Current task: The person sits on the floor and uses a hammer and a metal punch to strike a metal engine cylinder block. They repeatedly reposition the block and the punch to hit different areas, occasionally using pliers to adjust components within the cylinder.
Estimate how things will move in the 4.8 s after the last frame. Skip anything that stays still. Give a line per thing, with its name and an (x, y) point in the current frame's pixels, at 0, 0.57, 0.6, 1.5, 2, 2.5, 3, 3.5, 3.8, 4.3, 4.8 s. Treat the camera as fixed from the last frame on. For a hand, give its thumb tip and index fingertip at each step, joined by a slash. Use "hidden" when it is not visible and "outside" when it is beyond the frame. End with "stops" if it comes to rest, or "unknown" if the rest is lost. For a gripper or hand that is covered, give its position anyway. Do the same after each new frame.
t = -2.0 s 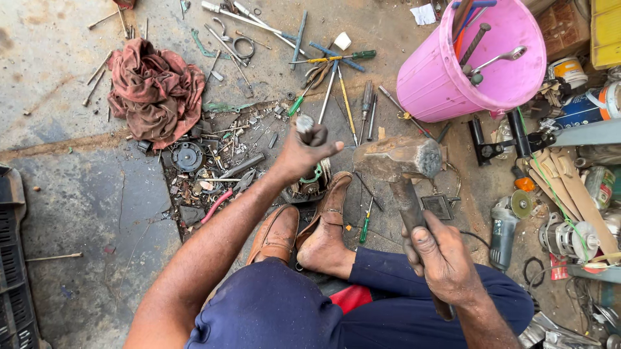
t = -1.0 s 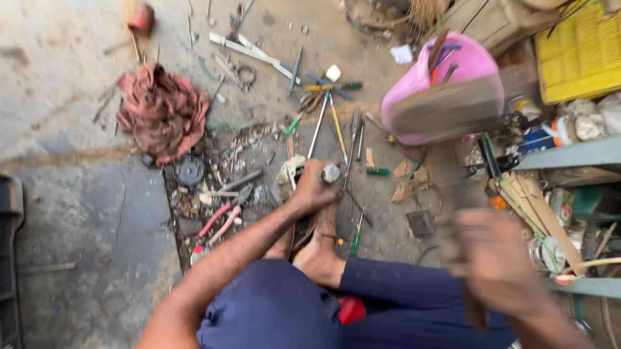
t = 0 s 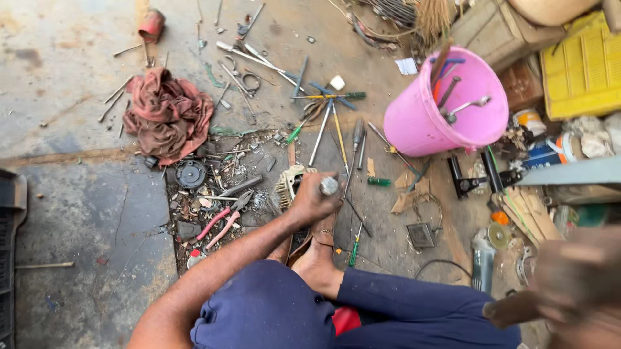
sledge hammer with metal handle: (558, 286) (540, 255) (544, 264) (371, 241) (361, 238) stops
long metal punch: (328, 187) (323, 184) (323, 188) (293, 163) (308, 147) (335, 146) (349, 147) (357, 148) (363, 151) (356, 159) (343, 142)
finned engine cylinder block: (293, 187) (293, 187) (293, 187) (293, 187) (297, 178) (310, 181) (316, 186) (323, 193) (325, 195) (317, 199) (309, 190)
left hand: (345, 187)/(337, 186) (333, 195)/(332, 179) (334, 195)/(331, 183) (291, 210)/(270, 169) (291, 219)/(272, 168) (300, 223)/(291, 174) (297, 228)/(299, 180) (310, 232)/(316, 186) (314, 233)/(326, 191) (298, 237)/(309, 191) (298, 224)/(292, 172)
right hand: (481, 210)/(461, 204) (483, 230)/(465, 228) (486, 226)/(468, 222) (360, 246)/(368, 256) (352, 242)/(356, 248) stops

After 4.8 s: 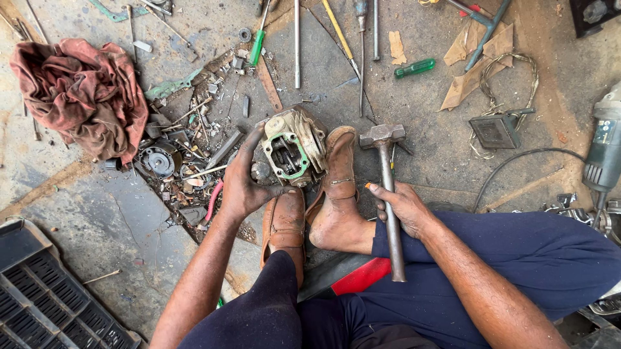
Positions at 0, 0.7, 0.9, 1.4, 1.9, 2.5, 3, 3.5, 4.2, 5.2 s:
long metal punch: (260, 173) (229, 148) (249, 154) (247, 164) stops
finned engine cylinder block: (293, 147) (290, 147) (290, 147) (293, 149) (291, 147) (319, 185) (335, 196) (332, 192) (320, 190) (299, 183)
left hand: (292, 193)/(261, 126) (247, 149)/(236, 143) (246, 151)/(226, 132) (310, 192)/(277, 128) (306, 179)/(274, 119) (316, 217)/(322, 215) (328, 232)/(342, 260) (323, 221)/(331, 237) (338, 230)/(277, 152) (257, 178)/(294, 167)

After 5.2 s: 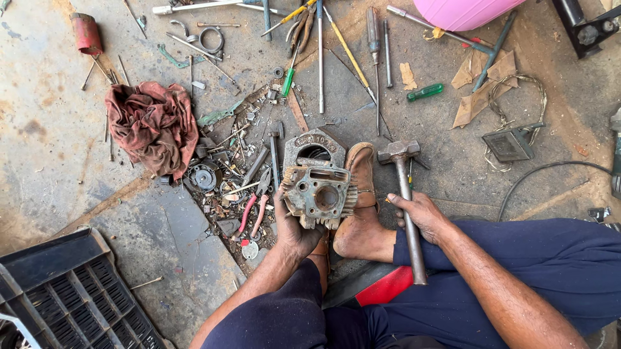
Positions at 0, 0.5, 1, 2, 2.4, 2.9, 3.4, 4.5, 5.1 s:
finned engine cylinder block: (318, 196) (315, 196) (314, 189) (315, 186) (313, 190) (316, 185) (318, 186) (319, 183) (309, 179)
left hand: (280, 187)/(313, 179) (277, 188)/(307, 182) (291, 183)/(304, 178) (297, 179)/(303, 178) (310, 184)/(286, 173) (317, 217)/(314, 184) (318, 220)/(314, 189) (323, 221)/(309, 187) (324, 203)/(275, 167)

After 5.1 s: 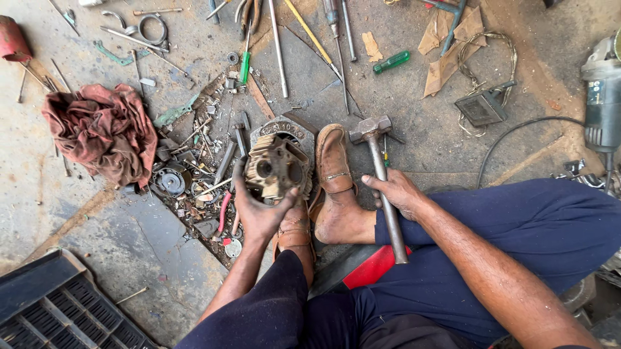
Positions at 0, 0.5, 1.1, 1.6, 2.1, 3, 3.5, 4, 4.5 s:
finned engine cylinder block: (278, 169) (278, 190) (268, 185) (275, 182) (272, 181) (266, 169) (288, 157) (300, 179) (303, 187)
left hand: (295, 191)/(240, 160) (260, 214)/(274, 188) (230, 197)/(267, 173) (238, 193)/(285, 184) (231, 191)/(282, 183) (242, 182)/(263, 165) (308, 195)/(258, 141) (313, 213)/(297, 177) (301, 212)/(268, 170)
right hand: (363, 178)/(372, 184) (365, 176)/(374, 182) (366, 176)/(376, 182) (366, 177)/(376, 184) (365, 178)/(375, 182) (368, 178)/(378, 184) (368, 180)/(377, 187) (369, 178)/(389, 164) (349, 188)/(354, 170)

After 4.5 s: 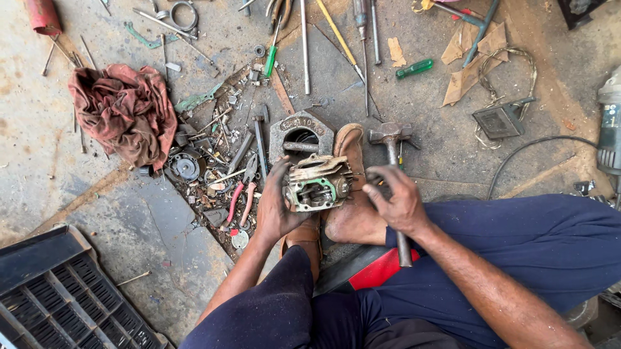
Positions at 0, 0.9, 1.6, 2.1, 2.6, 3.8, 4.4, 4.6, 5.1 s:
finned engine cylinder block: (318, 183) (324, 185) (326, 185) (327, 184) (312, 180) (300, 158) stops
left hand: (314, 208)/(287, 163) (324, 210)/(312, 158) (327, 211)/(315, 155) (329, 210)/(316, 153) (317, 205)/(293, 154) (297, 181)/(251, 152) (254, 187)/(240, 183) (253, 185)/(240, 182) (256, 196)/(241, 191)
right hand: (365, 189)/(371, 171) (362, 182)/(363, 176) (364, 180)/(365, 175) (364, 178)/(362, 174) (355, 186)/(353, 178) (387, 174)/(403, 156) (383, 181)/(404, 164) stops

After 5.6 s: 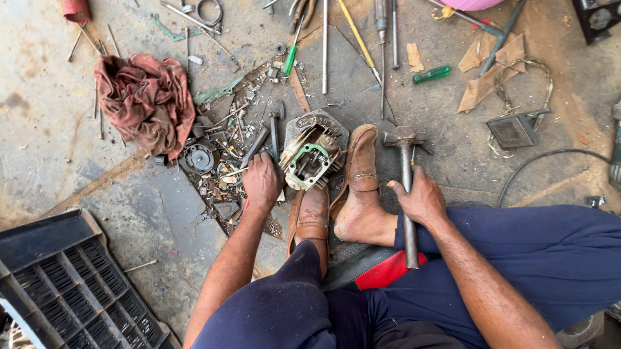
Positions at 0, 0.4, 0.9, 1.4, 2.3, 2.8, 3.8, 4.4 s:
sledge hammer with metal handle: (407, 178) (408, 180) (411, 181) (413, 193) (413, 193) (410, 190) hidden (436, 278)
long metal punch: (276, 150) (264, 166) (271, 139) (262, 120) (281, 128) (284, 123) (342, 56) (307, 96)
left hand: (276, 167)/(267, 163) (265, 166)/(259, 165) (275, 150)/(289, 143) (302, 133)/(293, 114) (317, 148)/(310, 121) (329, 139)/(326, 137) (332, 147)/(323, 130) (327, 122)/(321, 126)
right hand: (392, 184)/(414, 173) (394, 185)/(415, 174) (396, 184)/(418, 174) (380, 151)/(362, 138) (378, 179)/(393, 144) (395, 183)/(397, 187) (372, 280)/(312, 246) (462, 255)/(482, 179)

